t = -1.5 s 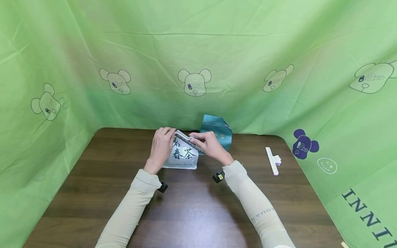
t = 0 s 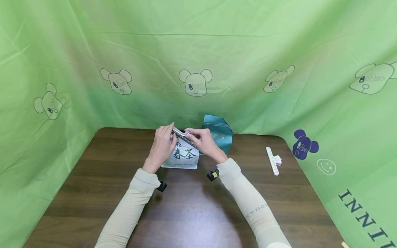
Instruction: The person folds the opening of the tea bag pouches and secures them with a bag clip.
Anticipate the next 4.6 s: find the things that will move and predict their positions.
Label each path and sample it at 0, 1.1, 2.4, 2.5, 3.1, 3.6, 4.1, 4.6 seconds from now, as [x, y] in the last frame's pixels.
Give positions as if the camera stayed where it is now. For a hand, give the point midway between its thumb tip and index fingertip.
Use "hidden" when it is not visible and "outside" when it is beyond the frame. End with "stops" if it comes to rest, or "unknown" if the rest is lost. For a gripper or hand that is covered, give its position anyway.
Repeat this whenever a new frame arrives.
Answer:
white tea pouch with Chinese characters: [182, 153] [181, 154] [177, 141] [177, 140] [178, 139] stops
black and white bag clip: [185, 136] [181, 136] [175, 125] [175, 124] [177, 123] [176, 123] [179, 124] [181, 125]
left hand: [185, 128] [187, 132] [184, 122] [183, 121] [185, 120] [185, 120] [204, 119] [228, 120]
right hand: [195, 133] [193, 136] [188, 126] [188, 125] [190, 124] [190, 123] [218, 115] [236, 123]

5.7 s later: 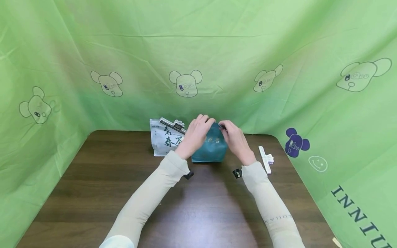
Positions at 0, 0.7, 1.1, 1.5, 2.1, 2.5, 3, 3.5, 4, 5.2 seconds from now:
teal tea pouch: [210, 144] [200, 153] [192, 158] stops
left hand: [220, 125] [207, 134] [200, 139] [212, 141] [213, 142] [215, 142] [214, 144] [213, 144] [213, 144] [209, 141]
right hand: [230, 127] [219, 135] [212, 140] [214, 141] [217, 145] stops

